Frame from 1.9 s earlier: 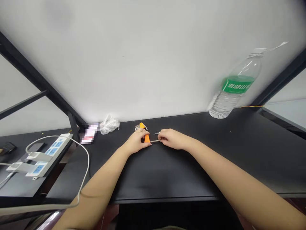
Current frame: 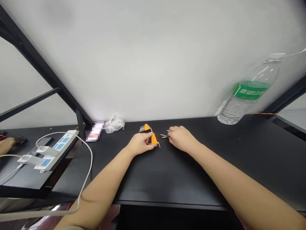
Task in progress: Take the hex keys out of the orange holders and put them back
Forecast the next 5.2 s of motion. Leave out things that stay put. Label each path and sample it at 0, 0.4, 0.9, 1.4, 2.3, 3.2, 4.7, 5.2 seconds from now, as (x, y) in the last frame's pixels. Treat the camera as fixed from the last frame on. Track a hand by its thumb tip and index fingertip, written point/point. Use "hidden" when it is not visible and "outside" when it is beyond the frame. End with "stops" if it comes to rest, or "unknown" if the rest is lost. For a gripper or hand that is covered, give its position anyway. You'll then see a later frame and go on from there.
silver hex key: (167, 137) (161, 139) (161, 138) (161, 139) (158, 143) hidden hidden hidden
left hand: (156, 146)/(154, 139) (155, 145)/(154, 138) (155, 144)/(153, 136) (155, 145)/(153, 139) (157, 147)/(152, 145) (156, 146)/(150, 144) (157, 148)/(154, 145) (156, 147)/(154, 143)
right hand: (171, 137)/(172, 140) (168, 140)/(167, 143) (168, 139)/(166, 142) (168, 139)/(166, 141) (167, 146)/(161, 141) (172, 142)/(170, 144) (165, 139)/(162, 139) (176, 140)/(176, 142)

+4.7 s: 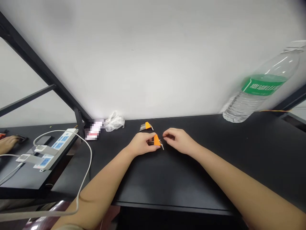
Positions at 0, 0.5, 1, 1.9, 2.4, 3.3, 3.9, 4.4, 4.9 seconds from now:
silver hex key: hidden (172, 136) (162, 138) hidden hidden hidden hidden hidden hidden
small silver hex key: hidden hidden hidden (172, 132) (171, 134) (162, 137) (162, 140) hidden hidden
small silver hex key: hidden hidden hidden hidden hidden hidden hidden (172, 137) (162, 139)
left hand: (158, 147)/(155, 144) (158, 146)/(155, 142) (157, 146)/(155, 143) (158, 147)/(157, 143) (159, 147)/(157, 142) (158, 148)/(155, 145) (161, 150)/(162, 141) (158, 149)/(156, 145) (158, 149)/(156, 146)
right hand: (167, 138)/(164, 138) (178, 139)/(178, 141) (170, 140)/(167, 142) (179, 132)/(180, 135) (178, 136)/(178, 139) (172, 140)/(168, 143) (162, 141)/(163, 142) (179, 138)/(179, 140) (170, 142)/(169, 144)

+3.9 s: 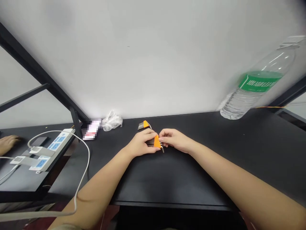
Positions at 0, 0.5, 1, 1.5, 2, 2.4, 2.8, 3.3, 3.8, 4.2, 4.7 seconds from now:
orange hex key holder: (157, 142) (154, 141) (155, 142) (155, 142) (156, 143) (157, 143) (155, 141) (156, 142) (156, 143) (160, 146) (172, 132)
large silver hex key: (157, 147) (154, 146) (155, 146) (155, 146) (156, 147) (157, 148) (155, 146) (155, 147) (155, 148) (159, 150) (169, 134)
small silver hex key: hidden (169, 135) (159, 138) (159, 138) (159, 138) (160, 139) hidden hidden hidden hidden hidden
small silver hex key: hidden hidden hidden hidden hidden hidden (173, 134) (161, 138) (160, 138) (159, 140) hidden
left hand: (159, 149)/(160, 140) (156, 148)/(153, 144) (156, 148)/(153, 145) (157, 149)/(156, 144) (159, 150)/(158, 144) (159, 151)/(160, 142) (158, 149)/(160, 139) (158, 150)/(158, 142) (157, 151)/(156, 145) (162, 153)/(164, 142) (150, 129)/(143, 115)
right hand: (159, 140)/(160, 141) (176, 137)/(176, 138) (167, 141)/(166, 143) (167, 140)/(164, 142) (167, 143)/(166, 146) (162, 139)/(161, 140) (179, 136)/(180, 137) (169, 141)/(169, 143) (168, 140)/(165, 143) (159, 139)/(162, 138) (170, 129)/(170, 129)

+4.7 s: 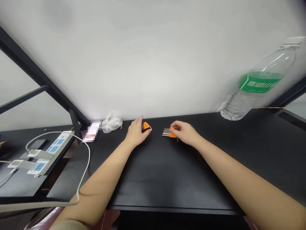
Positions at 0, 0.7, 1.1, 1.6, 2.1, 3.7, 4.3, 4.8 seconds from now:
orange hex key holder: (173, 134) (179, 126) (176, 124) stops
orange hex key holder: (146, 126) (151, 133) (156, 138) (158, 139) (159, 141) (156, 145) stops
bunch of silver hex keys: (143, 127) (147, 134) (151, 139) (161, 142) (163, 142) (179, 147) (183, 142) (183, 141)
left hand: (151, 130)/(144, 117) (152, 139)/(150, 123) (157, 145)/(157, 129) (159, 146)/(161, 134) (161, 147)/(162, 137) (157, 151)/(153, 147) stops
right hand: (171, 131)/(171, 131) (175, 129)/(174, 123) (160, 146)/(155, 133) (160, 135)/(162, 141) (160, 132)/(162, 140) (165, 138)/(179, 140) (172, 134)/(185, 136) (175, 132)/(180, 134)

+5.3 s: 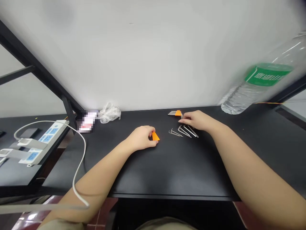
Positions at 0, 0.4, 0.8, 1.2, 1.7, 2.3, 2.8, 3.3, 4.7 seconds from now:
bunch of silver hex keys: (185, 132) (186, 131) (181, 131) (183, 129) (183, 129) (174, 133) (170, 147) (170, 147) (165, 137)
large silver hex key: hidden hidden hidden hidden hidden hidden (175, 151) (175, 151) (165, 141)
right hand: (180, 121)/(187, 124) (187, 122)/(190, 123) (186, 134)/(190, 136) (187, 133)/(190, 133) (184, 130)/(187, 127) (174, 137)/(171, 133) (171, 140)/(169, 140) (173, 142)/(164, 144) (173, 137)/(168, 134)

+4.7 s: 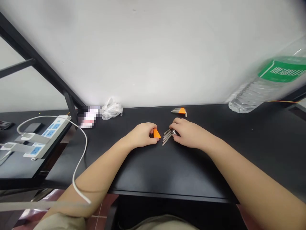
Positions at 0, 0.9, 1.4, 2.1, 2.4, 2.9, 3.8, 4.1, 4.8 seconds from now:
orange hex key holder: (156, 134) (155, 130) (155, 129) (156, 128) (158, 130) (155, 127) (156, 126) (156, 127) (160, 131)
bunch of silver hex keys: (168, 135) (165, 132) (165, 129) (165, 129) (165, 129) (165, 129) (165, 129) hidden hidden
large silver hex key: (167, 139) (163, 137) (168, 135) (167, 132) (162, 135) (154, 132) (155, 131) (156, 132) (156, 136)
left hand: (157, 139)/(155, 135) (156, 137)/(157, 126) (156, 136)/(158, 124) (157, 135)/(158, 123) (159, 137)/(159, 128) (157, 135)/(158, 124) (157, 134)/(159, 125) (159, 135)/(160, 125) (162, 139)/(163, 130)
right hand: (175, 136)/(171, 132) (174, 136)/(173, 138) (179, 134)/(178, 137) (175, 132)/(172, 133) (166, 134)/(163, 133) (172, 135)/(170, 137) (171, 131)/(167, 132) (172, 130)/(165, 131) (167, 135)/(162, 137)

